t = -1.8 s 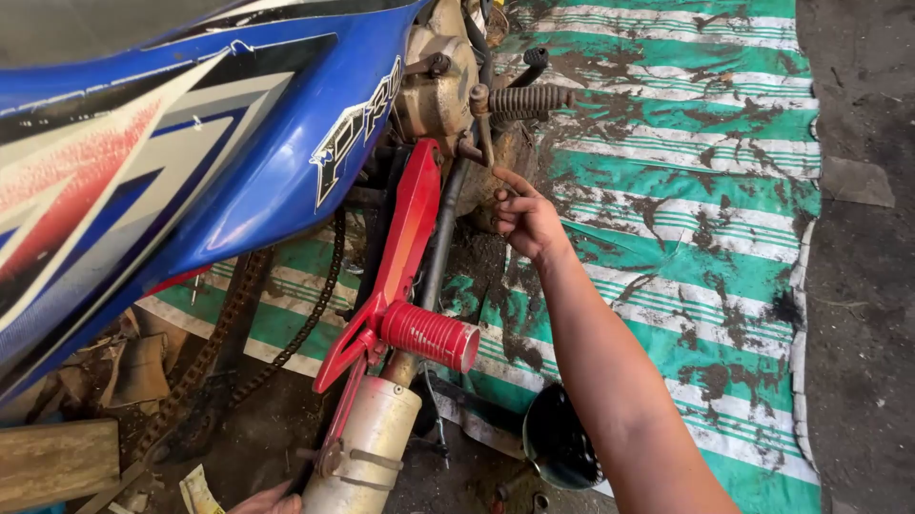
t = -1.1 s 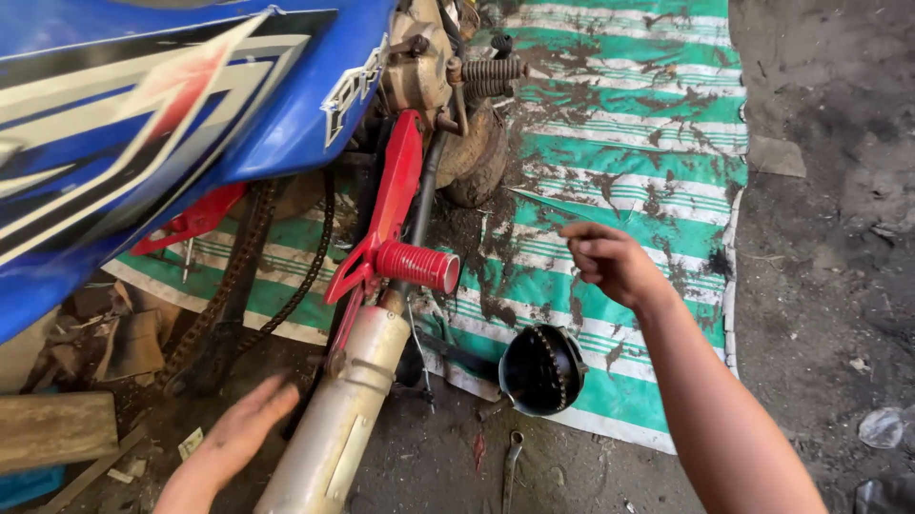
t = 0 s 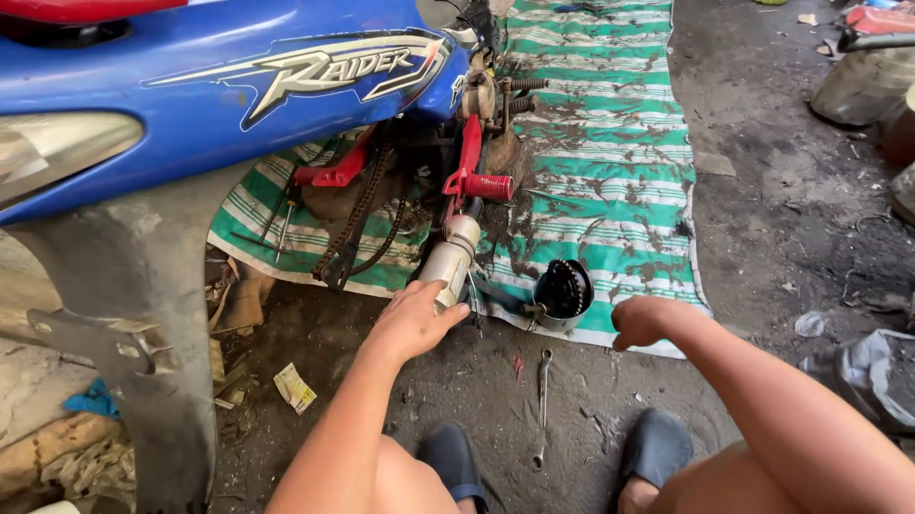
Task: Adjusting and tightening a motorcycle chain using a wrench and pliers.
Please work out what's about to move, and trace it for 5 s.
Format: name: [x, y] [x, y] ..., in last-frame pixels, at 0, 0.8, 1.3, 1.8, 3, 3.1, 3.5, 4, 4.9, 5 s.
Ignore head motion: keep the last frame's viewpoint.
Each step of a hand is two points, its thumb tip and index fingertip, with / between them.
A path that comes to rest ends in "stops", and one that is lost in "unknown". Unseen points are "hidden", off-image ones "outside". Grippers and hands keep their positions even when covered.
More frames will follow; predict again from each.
left hand: [464, 305]/[441, 287] [465, 304]/[447, 285] [470, 304]/[449, 283] [473, 303]/[451, 282] [470, 318]/[440, 281] [457, 304]/[430, 274] [427, 262]/[412, 275] [428, 276]/[417, 292] [434, 286]/[431, 313] [435, 284]/[433, 313]
right hand: [616, 347]/[623, 335] [608, 333]/[618, 323] [611, 329]/[620, 319] [612, 326]/[621, 316] [586, 282]/[577, 247] [576, 259]/[574, 226] [540, 217]/[536, 169] [528, 223]/[524, 184] [515, 220]/[507, 163] [516, 228]/[503, 168]

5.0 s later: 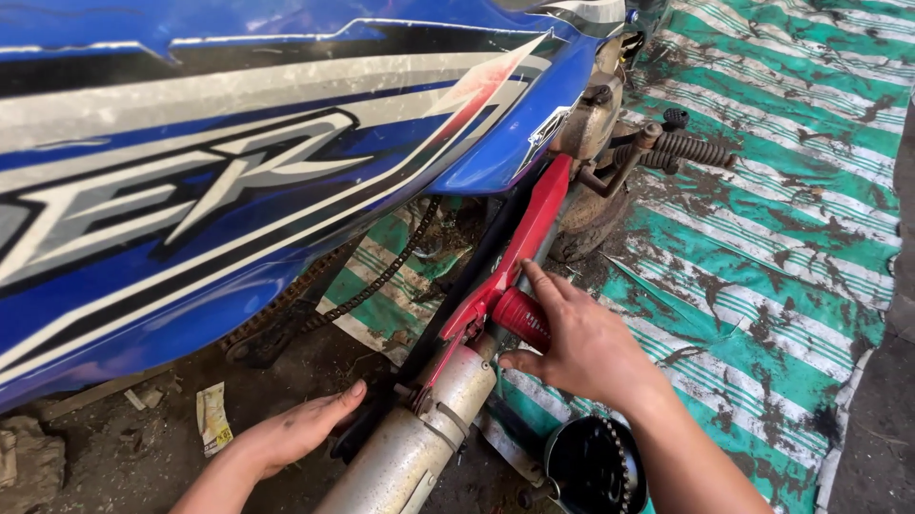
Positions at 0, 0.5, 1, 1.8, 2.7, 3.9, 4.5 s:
left hand: [355, 387]/[358, 401] [352, 389]/[348, 396] [333, 388]/[328, 390] [290, 429]/[290, 382] outside outside outside
right hand: [504, 366]/[530, 258] [593, 190]/[586, 188] [581, 178]/[576, 185] [722, 348]/[748, 343] outside outside outside

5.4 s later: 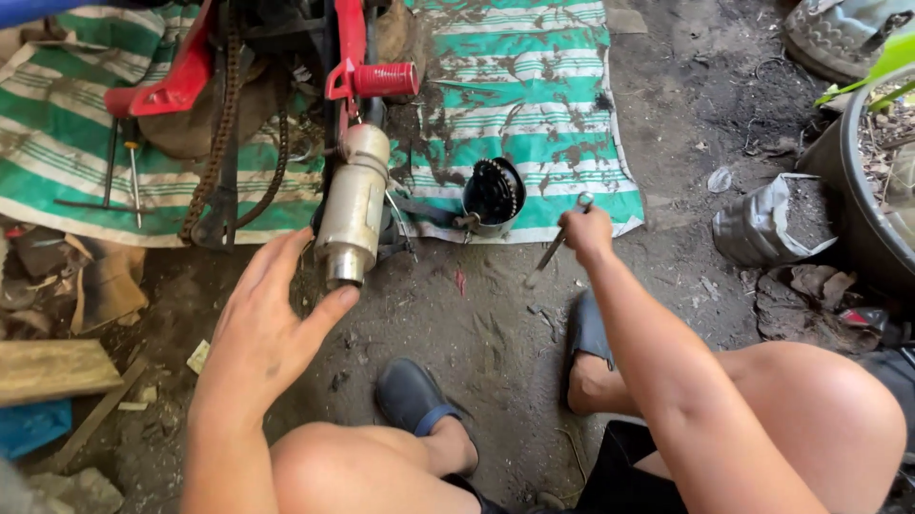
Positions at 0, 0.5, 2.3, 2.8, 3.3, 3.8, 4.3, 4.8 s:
long double-ended ring wrench: [559, 240] [561, 153] stops
left hand: [347, 297]/[305, 235] [357, 294]/[319, 235] [333, 335]/[386, 322] [226, 292]/[286, 236] [397, 111]/[377, 97] [391, 67]/[356, 42] outside outside
right hand: [566, 217]/[568, 217] [593, 210]/[606, 185] [602, 269]/[597, 270] [622, 165]/[621, 160] outside [445, 11]/[452, 25] [414, 24]/[406, 27] [396, 42]/[390, 45]

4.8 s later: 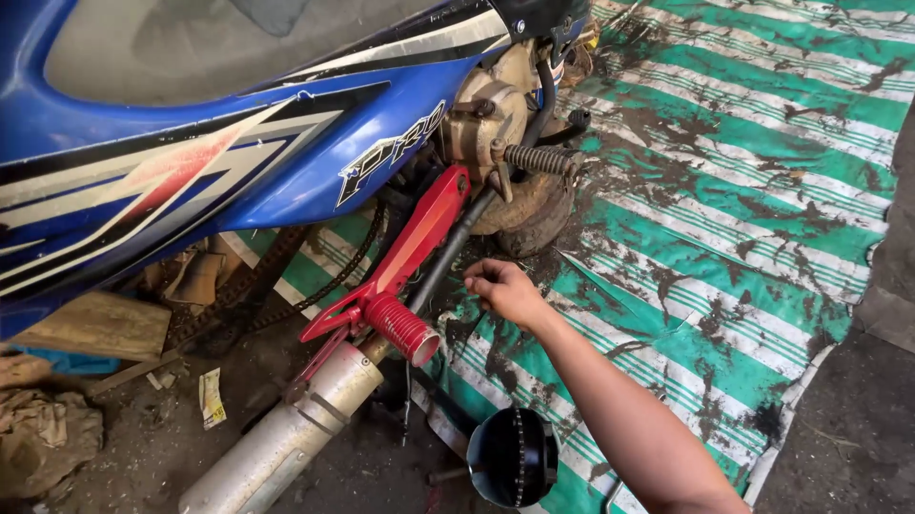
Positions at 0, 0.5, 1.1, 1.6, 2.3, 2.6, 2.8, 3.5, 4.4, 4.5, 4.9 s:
silver open-end wrench: hidden hidden [493, 250] [504, 226] [489, 246] [492, 244] [493, 246] [472, 269] [435, 291] stops
black motorcycle swingarm: [375, 271] [375, 271] [375, 271] [375, 271] [375, 271] [370, 306] [367, 308] [346, 341] [299, 325] [313, 327] [301, 309]
left hand: [387, 119]/[403, 17] [364, 232]/[386, 79] [385, 253]/[372, 240] [383, 295]/[368, 270] [234, 420]/[250, 421] [254, 417]/[272, 416] [275, 402]/[287, 414] [274, 462]/[291, 408] [211, 407]/[216, 436] [238, 423]/[237, 444] [200, 372]/[203, 415]
right hand: [469, 284]/[465, 281] [513, 274]/[553, 216] [507, 273]/[505, 276] [512, 241]/[499, 252] [499, 264]/[491, 277] [505, 264]/[496, 278] [506, 266]/[497, 278] [449, 319]/[473, 324] [407, 351]/[446, 341] stops

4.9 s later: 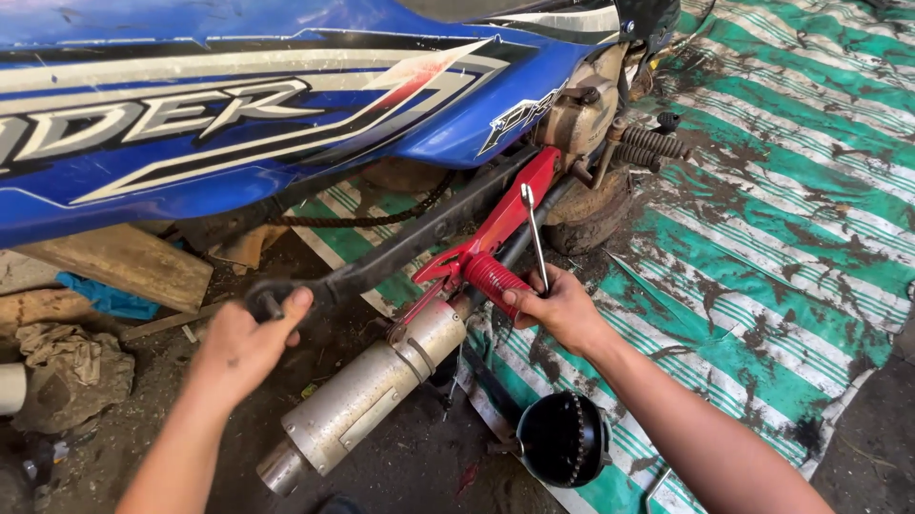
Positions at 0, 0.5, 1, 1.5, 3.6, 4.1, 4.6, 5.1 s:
silver open-end wrench: [536, 238] [571, 213] [561, 183] [567, 173] [570, 171] [570, 180] [565, 186] [576, 186]
black motorcycle swingarm: [407, 246] [416, 238] [439, 205] [442, 211] hidden [481, 205] [483, 203] [480, 211]
left hand: [312, 294]/[302, 338] [302, 323]/[307, 351] [286, 318]/[292, 340] [275, 329]/[285, 349] unknown
right hand: [499, 294]/[538, 290] [574, 235]/[572, 257] [567, 202]/[578, 216] [572, 183]/[584, 190] [564, 175]/[575, 176] [565, 184]/[575, 209] [564, 192]/[567, 222] [577, 196]/[585, 220]

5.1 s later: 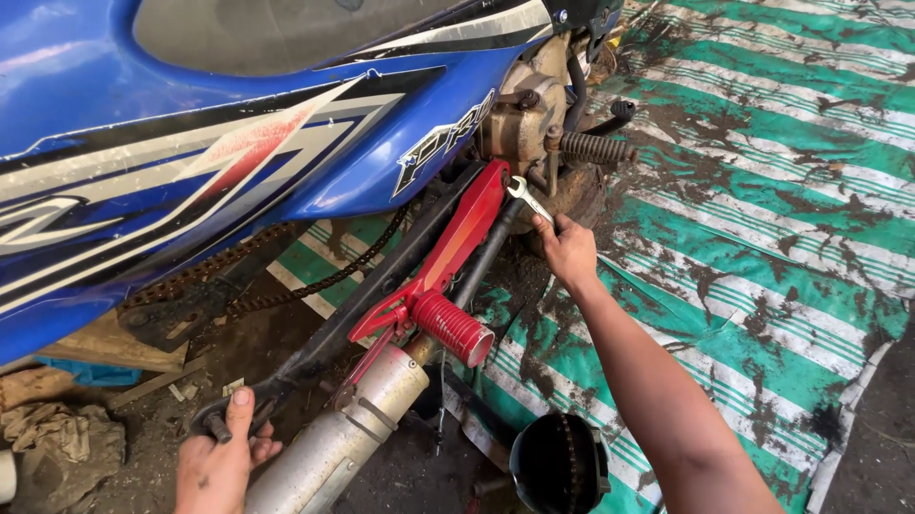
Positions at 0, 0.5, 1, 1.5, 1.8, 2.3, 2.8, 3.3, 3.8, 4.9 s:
silver open-end wrench: [535, 204] [534, 220] [526, 200] [551, 202] [568, 125] [515, 138] [526, 148] [526, 139] [531, 145] [549, 153]
black motorcycle swingarm: [360, 303] [350, 304] [356, 299] [364, 291] [352, 309] [358, 332] [369, 330] [375, 325] stops
left hand: [242, 394]/[257, 432] [233, 390]/[251, 432] [240, 391]/[257, 428] [250, 388]/[265, 414] [244, 400]/[259, 418] [252, 428]/[275, 466] [259, 429]/[282, 472] [268, 429]/[281, 488] [271, 436]/[292, 497] [270, 435]/[287, 496]
right hand: [537, 216]/[551, 240] [543, 239]/[551, 256] [545, 220]/[545, 237] [580, 225]/[582, 225] [647, 111]/[634, 135] [511, 86]/[535, 79] [519, 103]/[540, 96] [538, 86]/[548, 87] [538, 109]/[559, 96] [558, 131]/[573, 127]

